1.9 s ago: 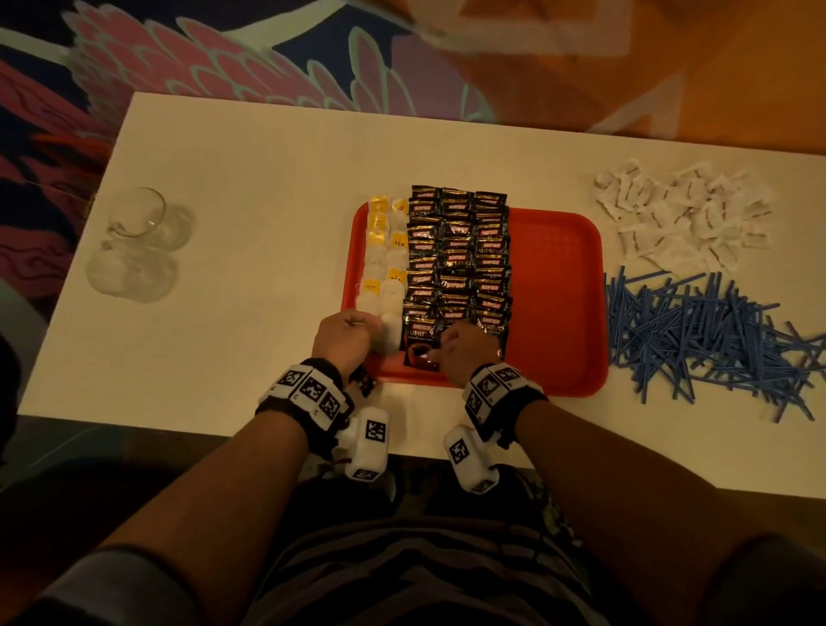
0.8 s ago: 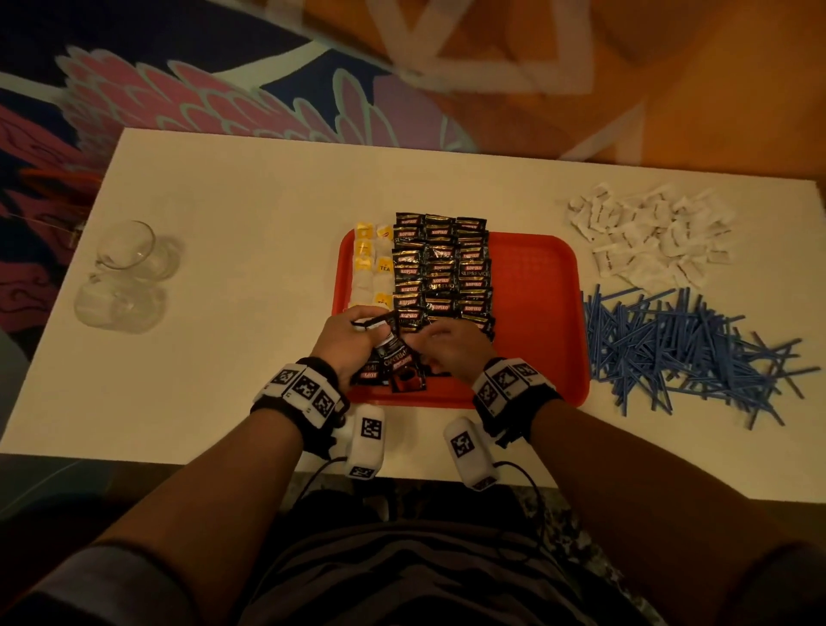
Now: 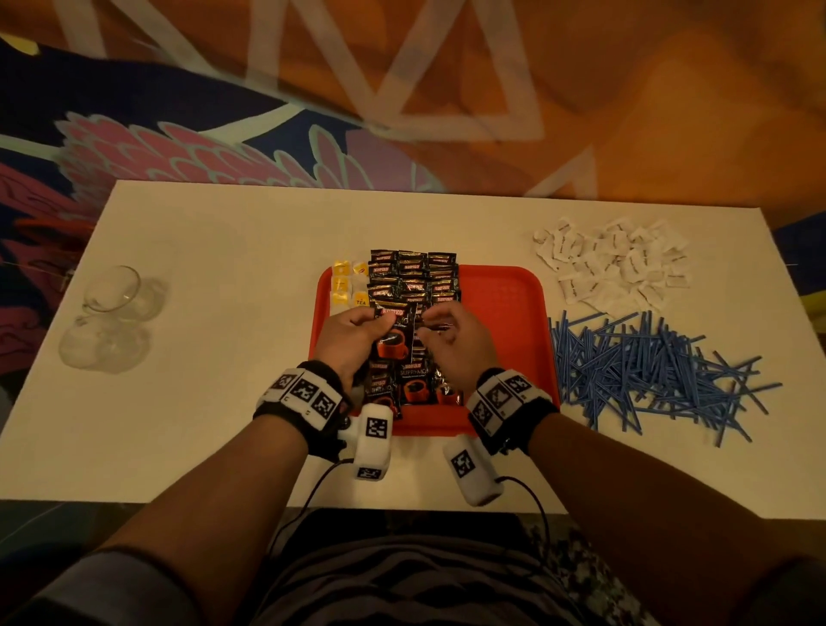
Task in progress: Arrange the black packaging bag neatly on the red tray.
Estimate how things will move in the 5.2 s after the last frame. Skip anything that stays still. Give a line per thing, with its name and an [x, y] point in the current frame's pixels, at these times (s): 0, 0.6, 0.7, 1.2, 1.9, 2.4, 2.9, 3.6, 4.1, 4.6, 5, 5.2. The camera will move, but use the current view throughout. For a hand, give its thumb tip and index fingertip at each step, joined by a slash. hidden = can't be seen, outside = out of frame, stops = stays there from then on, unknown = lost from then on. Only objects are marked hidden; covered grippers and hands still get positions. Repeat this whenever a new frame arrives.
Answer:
bunch of black coffee sachets: [377, 374] [387, 356] [388, 356] [383, 395] [376, 394] [375, 395] [370, 361] [393, 354] [401, 353] hidden hidden hidden
black coffee sachet: [392, 332] [416, 331] [417, 332] [423, 366] [416, 391] stops
black coffee sachet: hidden hidden hidden hidden hidden hidden hidden [423, 344] [425, 345] [446, 380] [451, 394] [448, 398]
left hand: [393, 313]/[393, 320] [412, 305]/[415, 309] [410, 304]/[413, 310] [384, 345]/[373, 349] [376, 395]/[372, 376] [377, 393]/[371, 377] [372, 366]/[383, 333] [415, 314]/[415, 344] [425, 313]/[425, 331] [422, 339]/[422, 348] [411, 407]/[418, 381] [410, 406]/[418, 380]
right hand: [419, 329]/[421, 317] [419, 323]/[426, 312] [421, 326]/[427, 314] [434, 368]/[443, 363] [424, 399]/[435, 390] [425, 397]/[437, 389] [414, 360]/[422, 369] [448, 331]/[435, 324] [433, 352]/[434, 343] [450, 378]/[455, 371] [459, 407]/[470, 400] [458, 410]/[470, 399]

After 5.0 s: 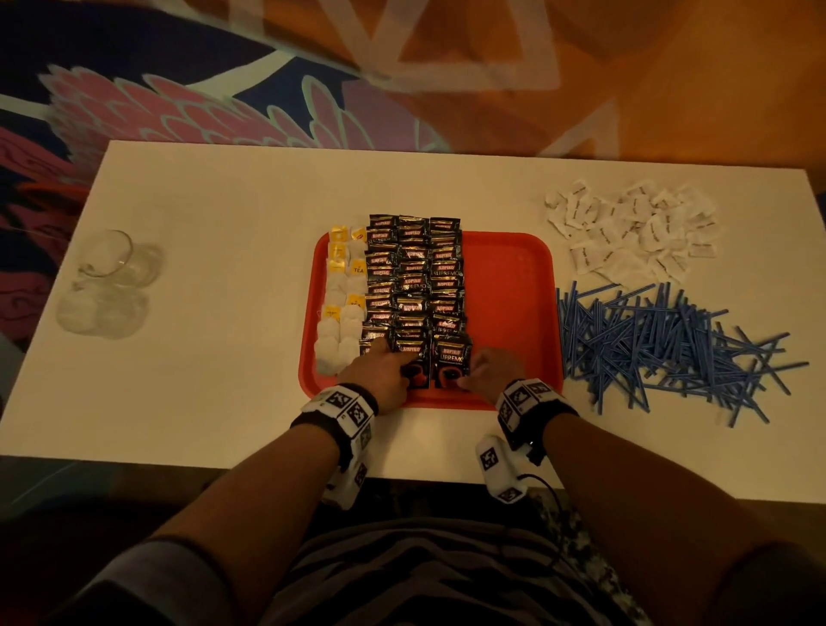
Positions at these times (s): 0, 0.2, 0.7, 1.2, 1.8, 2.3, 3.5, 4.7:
black coffee sachet: hidden hidden hidden hidden [417, 305] [407, 315] [408, 373] [408, 376]
left hand: [407, 378]/[416, 351] [406, 377]/[416, 351] [401, 375]/[412, 357] [378, 336]/[401, 325] [404, 271]/[389, 289] [406, 300]/[412, 298] [395, 359]/[368, 350] [397, 332]/[392, 329]
right hand: [457, 379]/[469, 372] [457, 382]/[469, 372] [455, 368]/[465, 357] [450, 349]/[460, 348] [427, 310]/[436, 295] [420, 323]/[425, 313] [449, 364]/[466, 352] [496, 344]/[491, 355]

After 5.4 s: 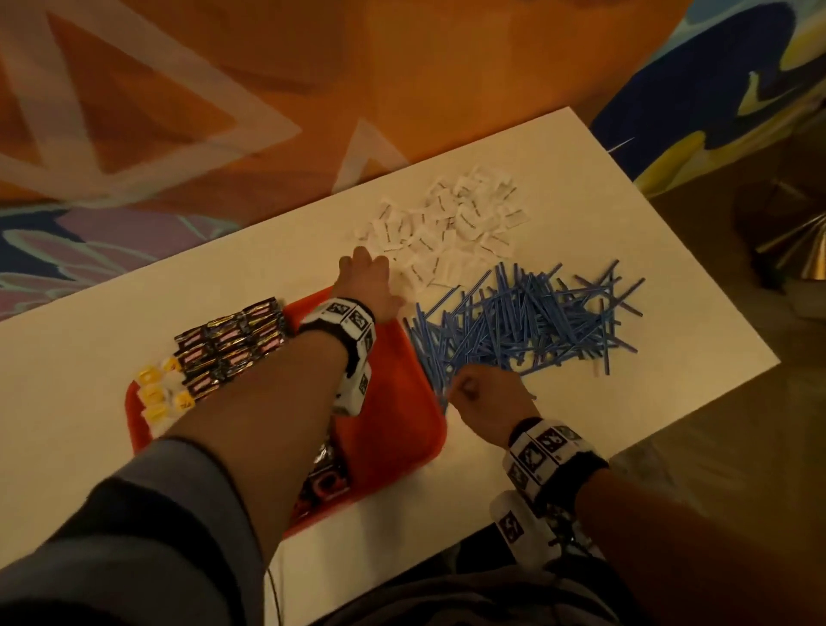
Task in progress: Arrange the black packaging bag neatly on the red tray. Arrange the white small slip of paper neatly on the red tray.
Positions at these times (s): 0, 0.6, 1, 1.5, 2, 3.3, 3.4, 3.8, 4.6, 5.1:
handful of white paper packets: [387, 245] [427, 249] [406, 258] [335, 328] [241, 393] [164, 428] [174, 413] [223, 375] [181, 432] [175, 442]
white paper packet: hidden hidden hidden hidden [268, 327] [199, 385] [217, 375] [264, 339] [302, 306] [295, 311]
left hand: [402, 299]/[381, 274] [427, 278]/[420, 258] [402, 257]/[400, 246] [337, 322]/[347, 298] [247, 384]/[232, 348] [179, 399]/[189, 389] [191, 382]/[197, 380] [248, 348]/[245, 347] [169, 383]/[186, 389] [166, 398]/[182, 401]
right hand: [454, 388]/[455, 400] [508, 342]/[513, 351] [481, 319]/[486, 330] [335, 300]/[355, 296] [275, 334]/[269, 315] [193, 376]/[198, 363] [229, 329]/[230, 330] [278, 339]/[276, 334] [312, 312]/[318, 305] [303, 309]/[311, 307]

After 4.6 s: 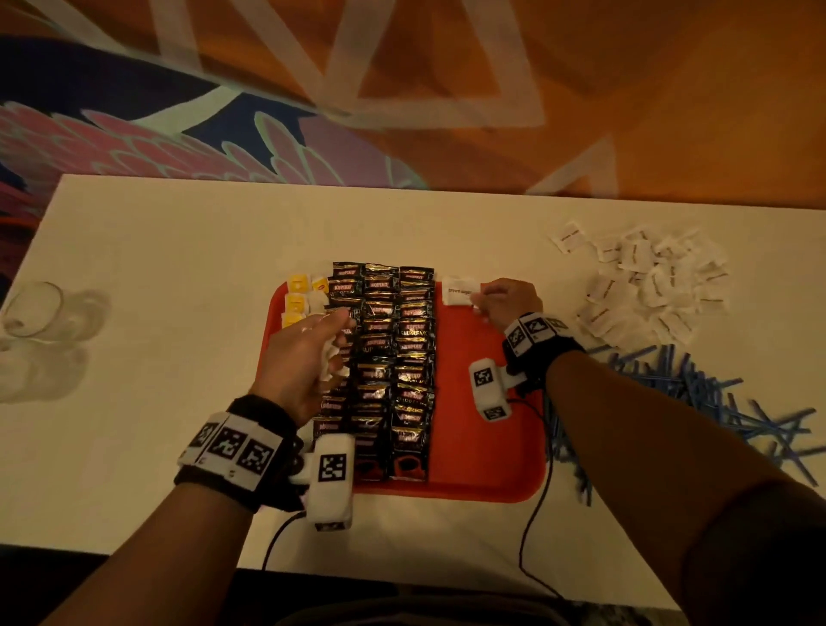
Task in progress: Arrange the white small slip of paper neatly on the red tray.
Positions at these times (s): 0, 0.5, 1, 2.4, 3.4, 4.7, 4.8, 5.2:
handful of white paper packets: [332, 358] [320, 362] [405, 347] [435, 349] [422, 355] [363, 332] stops
white paper packet: hidden hidden hidden [482, 347] [469, 335] [478, 293] stops
left hand: [342, 310]/[352, 322] [331, 321]/[340, 329] [423, 330]/[428, 313] [467, 353]/[468, 345] [445, 318]/[447, 321] [391, 308]/[393, 308] [388, 313]/[390, 310] [389, 319]/[393, 320]
right hand: [465, 299]/[473, 296] [457, 293]/[465, 293] [458, 317]/[457, 318] [480, 320]/[496, 306] [477, 336]/[478, 330] [479, 292]/[487, 289] [478, 293]/[486, 292] [493, 289]/[506, 290]

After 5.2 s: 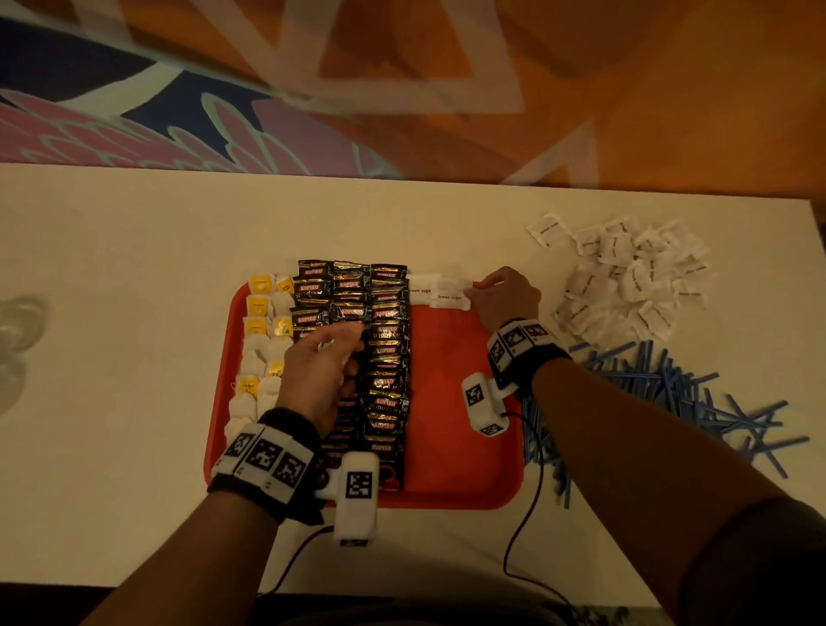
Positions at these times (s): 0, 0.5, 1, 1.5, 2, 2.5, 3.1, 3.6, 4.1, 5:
handful of white paper packets: [328, 346] [398, 368] [395, 385] [381, 363] [379, 381] [363, 348] [315, 352] [290, 362] [339, 371] [414, 386]
white paper packet: hidden hidden [445, 339] [426, 329] [413, 333] [416, 341] [442, 303] [426, 298] stops
left hand: [355, 325]/[360, 325] [395, 314]/[431, 348] [403, 329]/[427, 349] [416, 337]/[412, 331] [407, 348]/[410, 335] [392, 322]/[395, 329] [341, 325]/[352, 336] [316, 336]/[328, 347] [334, 320]/[356, 338] [440, 347]/[453, 354]
right hand: [468, 287]/[481, 288] [421, 356]/[412, 336] [454, 341]/[454, 332] [423, 350]/[434, 332] [431, 328]/[436, 319] [433, 329]/[433, 329] [446, 311]/[451, 311] [432, 298]/[445, 300] [436, 308]/[438, 307] [430, 370]/[429, 362]

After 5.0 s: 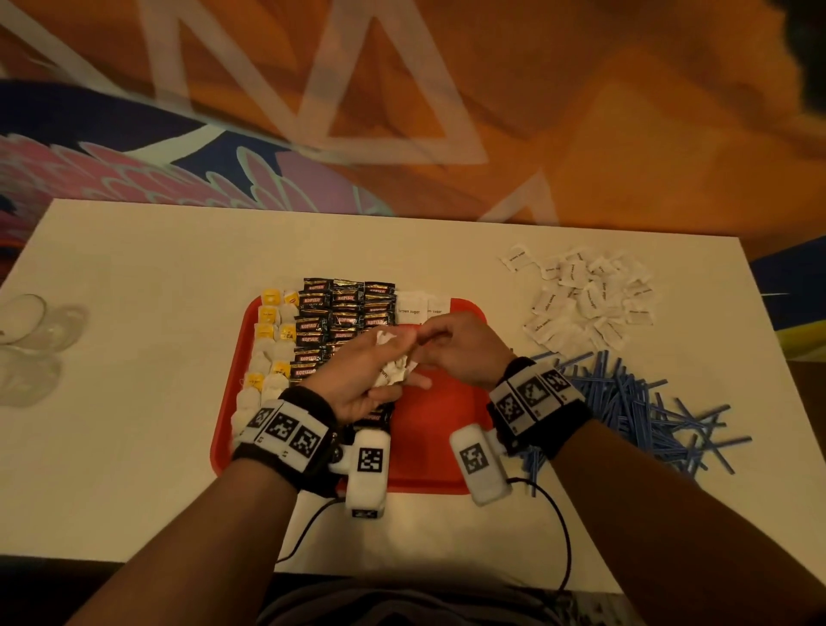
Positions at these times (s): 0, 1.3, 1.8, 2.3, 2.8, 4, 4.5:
handful of white paper packets: [392, 361] [362, 323] [355, 332] [324, 344] [334, 358] [395, 373] [397, 346]
white paper packet: hidden [404, 329] [430, 313] [434, 315] stops
left hand: [412, 329]/[424, 338] [389, 303]/[392, 305] [377, 322]/[382, 324] [346, 335]/[351, 337] [342, 328]/[351, 338] [413, 344]/[421, 346] [429, 335]/[430, 338]
right hand: [407, 354]/[406, 346] [409, 333]/[412, 328] [433, 315]/[438, 316] [439, 314]/[454, 316] [431, 318]/[433, 307] [448, 336]/[443, 338] [441, 318]/[442, 320]

